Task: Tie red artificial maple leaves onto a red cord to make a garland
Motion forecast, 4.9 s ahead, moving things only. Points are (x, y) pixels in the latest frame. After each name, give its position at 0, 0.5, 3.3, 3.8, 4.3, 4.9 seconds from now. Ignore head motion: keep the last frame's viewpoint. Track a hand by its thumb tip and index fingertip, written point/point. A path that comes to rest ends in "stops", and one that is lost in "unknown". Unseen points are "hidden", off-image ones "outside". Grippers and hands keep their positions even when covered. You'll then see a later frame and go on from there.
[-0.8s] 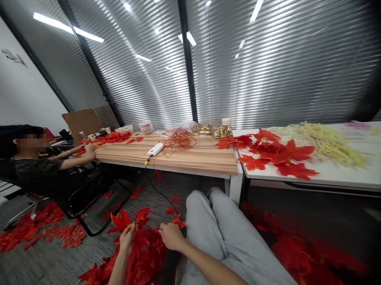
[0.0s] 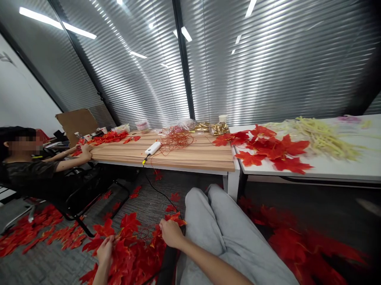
bunch of red maple leaves: (130, 214) (130, 208) hidden hidden (159, 180) (176, 183)
right hand: (163, 226)/(162, 227) (163, 222)/(160, 223) (138, 205)/(138, 200) (212, 147)/(209, 145) (219, 148)/(219, 148) (234, 161)/(234, 162)

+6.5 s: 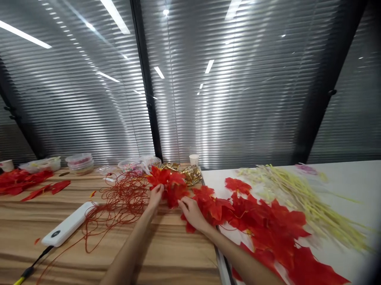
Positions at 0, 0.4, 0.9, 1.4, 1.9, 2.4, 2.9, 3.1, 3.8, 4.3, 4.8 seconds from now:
bunch of red maple leaves: (168, 185) (165, 192) (167, 195) (167, 190) (168, 197) (168, 195) (169, 202) stops
left hand: (166, 183)/(166, 189) (164, 190)/(166, 195) (166, 192)/(166, 200) (163, 185)/(168, 186) (161, 193)/(166, 197) (162, 191)/(166, 194) (162, 192)/(166, 195) (163, 190)/(166, 192) (178, 194)/(178, 194) (181, 197)/(181, 196) (182, 199)/(182, 198)
right hand: (179, 201)/(178, 210) (180, 201)/(175, 202) (182, 200)/(179, 201) (182, 200)/(178, 201) (182, 201)/(179, 204) (182, 201)/(178, 204) (181, 202)/(181, 210) (181, 202)/(179, 208) (179, 203)/(179, 210) stops

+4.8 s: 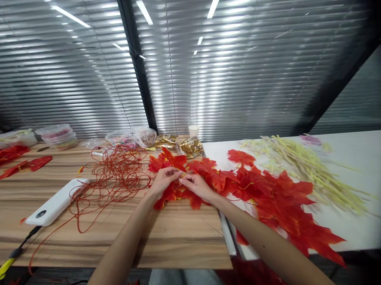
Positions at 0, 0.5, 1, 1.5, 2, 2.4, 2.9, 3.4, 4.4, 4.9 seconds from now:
right hand: (180, 180)/(181, 186) (180, 181)/(180, 184) (180, 180)/(182, 184) (181, 179)/(182, 184) (180, 180)/(181, 184) (180, 180)/(180, 183) (180, 179)/(179, 182) (181, 178)/(179, 179) (182, 177)/(178, 175) (183, 176)/(181, 177)

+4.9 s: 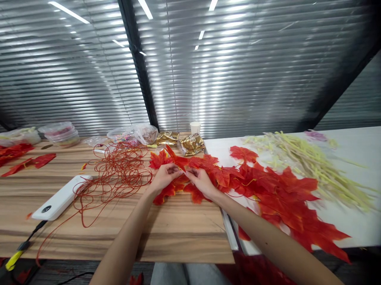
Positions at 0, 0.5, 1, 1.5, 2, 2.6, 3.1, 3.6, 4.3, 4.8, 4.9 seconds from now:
bunch of red maple leaves: (168, 176) (170, 177) (170, 179) (171, 179) (173, 180) (175, 182) (177, 183) stops
tangled red cord: (120, 170) (120, 171) (120, 173) (121, 173) (124, 173) (129, 174) (130, 173) (130, 173) (126, 174) (123, 175) (121, 174)
left hand: (184, 173)/(182, 173) (179, 168)/(179, 169) (166, 166)/(168, 165) (169, 165)/(168, 166) (175, 165)/(173, 168) (184, 172)/(184, 173) (184, 172)/(186, 171) (183, 171)/(189, 167) (166, 164)/(167, 161) (152, 163)/(158, 153) (148, 162)/(154, 153)
right hand: (185, 172)/(183, 174) (204, 157)/(203, 158) (216, 154)/(213, 154) (213, 155)/(211, 156) (195, 172)/(185, 164) (188, 174)/(181, 167) (188, 172)/(185, 170) (190, 171)/(186, 172) (203, 160)/(199, 162) (208, 157)/(205, 159) (208, 157)/(205, 159)

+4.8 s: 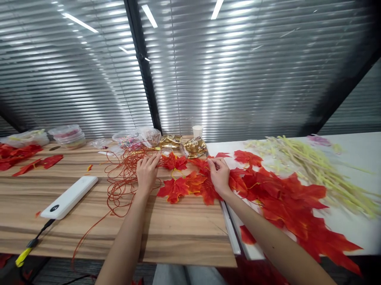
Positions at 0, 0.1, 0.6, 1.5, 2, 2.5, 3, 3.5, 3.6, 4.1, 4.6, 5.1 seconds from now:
left hand: (156, 165)/(161, 155) (152, 164)/(158, 155) (142, 164)/(146, 157) (182, 173)/(178, 168) (180, 172)/(182, 168) (165, 163)/(163, 159) (139, 160)/(111, 164) unknown
right hand: (210, 160)/(208, 162) (210, 160)/(207, 162) (208, 161)/(205, 163) (203, 165)/(198, 165) (201, 166)/(197, 167) (203, 164)/(200, 165) (217, 156)/(215, 157) (208, 162)/(205, 162) (207, 162)/(203, 163) (204, 165)/(200, 166) stops

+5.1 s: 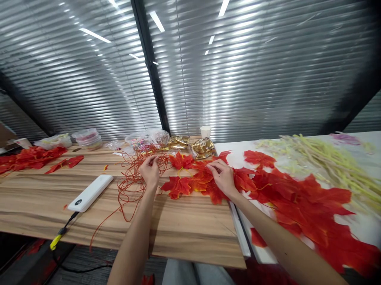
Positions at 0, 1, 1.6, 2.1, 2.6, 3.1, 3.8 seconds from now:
bunch of red maple leaves: (183, 185) (183, 185) (183, 185) (183, 185) (183, 185) (183, 185) (192, 178)
tangled red cord: (137, 174) (139, 172) (139, 171) (142, 167) (141, 173) stops
left hand: (158, 157)/(159, 156) (177, 168)/(175, 173) (152, 156)/(154, 162) (141, 156)/(146, 160) (174, 164)/(178, 156) (184, 168)/(184, 167) (183, 166)/(185, 166)

